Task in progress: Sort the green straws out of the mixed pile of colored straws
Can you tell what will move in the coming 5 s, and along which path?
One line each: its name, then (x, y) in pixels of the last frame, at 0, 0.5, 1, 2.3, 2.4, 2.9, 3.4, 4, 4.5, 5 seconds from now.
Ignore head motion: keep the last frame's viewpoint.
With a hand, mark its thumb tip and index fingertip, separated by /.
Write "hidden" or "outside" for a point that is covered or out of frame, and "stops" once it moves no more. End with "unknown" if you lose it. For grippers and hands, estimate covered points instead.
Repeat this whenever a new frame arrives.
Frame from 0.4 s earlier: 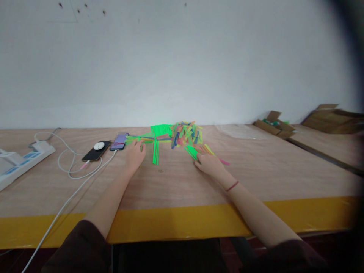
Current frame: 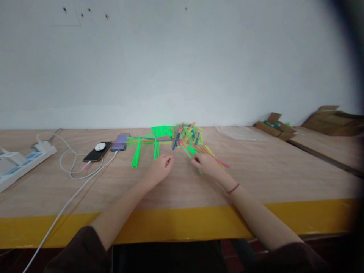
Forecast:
green straw: (191, 158) (167, 149) (172, 155) (178, 160) (178, 160) (165, 149) (156, 146) (153, 149) (150, 152) (150, 152)
flat pink plastic strip: (220, 162) hidden hidden (187, 151) (188, 152) (175, 139) hidden hidden hidden hidden
left hand: (173, 159)/(176, 160) (167, 155)/(170, 156) (168, 159)/(171, 156) (173, 164)/(175, 160) (173, 164)/(175, 161) (164, 151)/(166, 151) (156, 144)/(157, 146) (156, 146)/(154, 144) (174, 156)/(175, 156) unknown
right hand: (193, 160)/(195, 164) (200, 152)/(199, 155) (214, 155)/(217, 160) (191, 158)/(186, 153) (190, 158)/(187, 154) (189, 154)/(185, 150) (187, 162)/(185, 158) (197, 160)/(199, 162) (188, 160)/(189, 165) (215, 154)/(214, 157)

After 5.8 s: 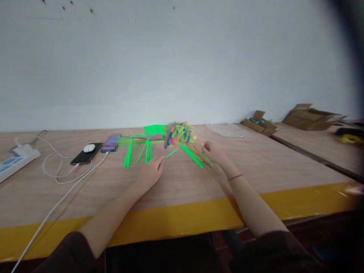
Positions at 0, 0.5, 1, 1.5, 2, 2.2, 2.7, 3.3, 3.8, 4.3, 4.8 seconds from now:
green straw: (167, 156) (170, 159) (168, 158) (167, 157) (142, 141) (129, 149) hidden hidden hidden hidden hidden
flat orange plastic strip: (200, 143) (179, 150) (179, 149) (177, 151) (146, 130) hidden hidden hidden hidden hidden hidden
green straw: hidden hidden hidden hidden hidden hidden hidden hidden (184, 155) (163, 150) (172, 168)
left hand: (163, 161)/(167, 157) (166, 164)/(169, 159) (164, 163)/(167, 158) (161, 162)/(165, 158) (142, 144)/(144, 143) (129, 142)/(132, 144) (130, 146)/(129, 144) (148, 150)/(150, 147) (165, 162)/(167, 161) (164, 156)/(168, 157) (168, 168)/(169, 167)
right hand: (202, 149)/(202, 152) (184, 152)/(181, 154) (183, 154)/(177, 152) (181, 157)/(176, 152) (183, 150)/(180, 150) (182, 153)/(180, 153) (185, 155)/(186, 157) (191, 157)/(191, 155) (187, 156)/(188, 161) (184, 152)/(185, 157) (203, 155)/(206, 158)

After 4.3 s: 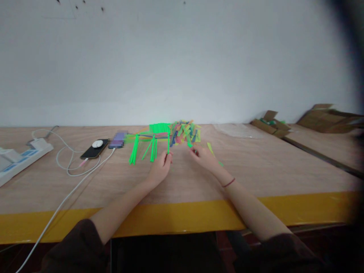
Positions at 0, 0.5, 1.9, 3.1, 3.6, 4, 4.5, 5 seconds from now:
green straw: (169, 148) (177, 166) (171, 156) (170, 154) (153, 143) hidden hidden hidden
flat green plastic strip: hidden (210, 156) (182, 151) (181, 148) (159, 133) hidden hidden hidden
left hand: (170, 155)/(173, 156) (173, 167)/(174, 166) (170, 160)/(174, 155) (168, 158)/(172, 154) (154, 145)/(154, 148) (154, 141)/(153, 144) (155, 147)/(153, 145) (142, 143)/(143, 143)
right hand: (190, 151)/(191, 156) (209, 154)/(212, 158) (185, 157)/(182, 160) (184, 154)/(180, 152) (185, 152)/(184, 155) (184, 158)/(183, 161) (187, 156)/(187, 160) (200, 155)/(204, 155)

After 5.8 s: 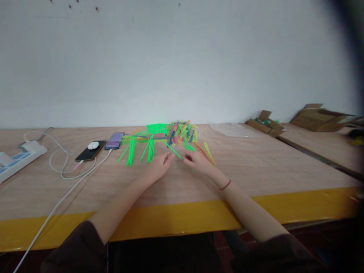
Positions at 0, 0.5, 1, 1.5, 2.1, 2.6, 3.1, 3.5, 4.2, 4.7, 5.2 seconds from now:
green straw: (177, 154) (173, 157) (171, 165) (164, 161) (163, 160) (161, 160) (161, 161) (161, 160) (159, 158) (159, 159) (168, 158)
flat orange plastic strip: hidden hidden (203, 151) (205, 146) (179, 155) (178, 154) (178, 155) (178, 154) (177, 153) (177, 153) (182, 152)
left hand: (174, 156)/(174, 157) (171, 159)/(172, 155) (172, 166)/(172, 165) (169, 162)/(173, 159) (169, 160)/(172, 157) (169, 160)/(171, 156) (168, 161)/(171, 157) (167, 160)/(171, 156) (165, 159)/(170, 156) (166, 159)/(169, 157) (170, 159)/(170, 157)
right hand: (184, 158)/(185, 162) (194, 153)/(196, 156) (206, 152)/(207, 155) (204, 146)/(207, 148) (181, 158)/(180, 161) (181, 158)/(180, 160) (180, 159)/(179, 161) (180, 159)/(178, 160) (178, 161)/(176, 157) (178, 161)/(174, 160) (182, 154)/(179, 157)

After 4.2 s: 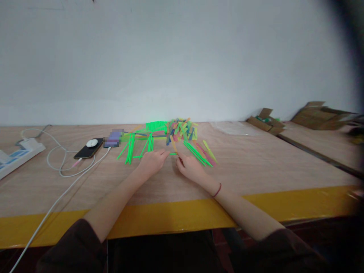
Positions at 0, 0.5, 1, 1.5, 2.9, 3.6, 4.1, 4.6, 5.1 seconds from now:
green straw: (158, 155) (158, 157) (167, 156) (145, 137) hidden hidden hidden hidden hidden
flat orange plastic strip: (176, 151) (176, 150) (181, 150) (157, 118) hidden hidden hidden hidden hidden
green straw: hidden hidden hidden hidden hidden (165, 150) (176, 165) (168, 155) (167, 154)
flat yellow plastic strip: (210, 151) (210, 151) (210, 151) (210, 151) (210, 151) (208, 143) (208, 140) (183, 145) (177, 150)
left hand: (164, 157)/(169, 154) (165, 157)/(168, 154) (169, 157)/(169, 155) (147, 140)/(146, 140) (175, 173)/(169, 175) (166, 151)/(170, 154) (172, 166)/(170, 167) (166, 157)/(171, 152) (167, 156)/(170, 153)
right hand: (178, 159)/(175, 155) (177, 159)/(173, 158) (182, 152)/(178, 154) (187, 145)/(188, 150) (195, 155)/(196, 158) (196, 146)/(196, 149) (210, 144)/(211, 146) (188, 149)/(186, 152) (182, 154)/(180, 158)

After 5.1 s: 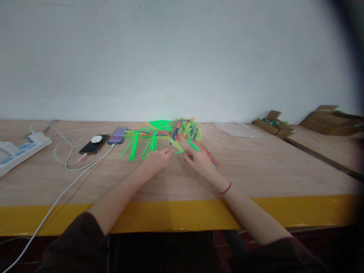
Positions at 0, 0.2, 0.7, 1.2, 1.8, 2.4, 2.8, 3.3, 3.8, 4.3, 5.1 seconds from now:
green straw: (171, 153) (170, 153) (167, 155) (166, 154) (172, 150) (147, 137) (153, 144) (161, 154) (169, 164) (180, 167) (174, 173)
flat yellow plastic strip: (181, 149) (182, 149) (184, 150) (182, 150) (189, 143) (155, 127) (156, 133) (158, 140) (160, 147) (165, 151) (172, 149)
left hand: (170, 155)/(173, 152) (170, 155)/(172, 153) (169, 156)/(172, 153) (167, 156)/(172, 152) (167, 150)/(169, 150) (145, 139)/(147, 141) (148, 142)/(148, 142) (150, 143)/(150, 142) (158, 145)/(155, 149) (176, 158)/(170, 160) (174, 161)/(170, 164)
right hand: (186, 154)/(184, 157) (186, 153)/(184, 156) (184, 154)/(185, 156) (184, 156)/(184, 157) (190, 147)/(188, 146) (182, 155)/(181, 152) (182, 157)/(180, 155) (187, 154)/(186, 155) (201, 154)/(202, 156) (198, 154)/(198, 156) (198, 154)/(198, 156)

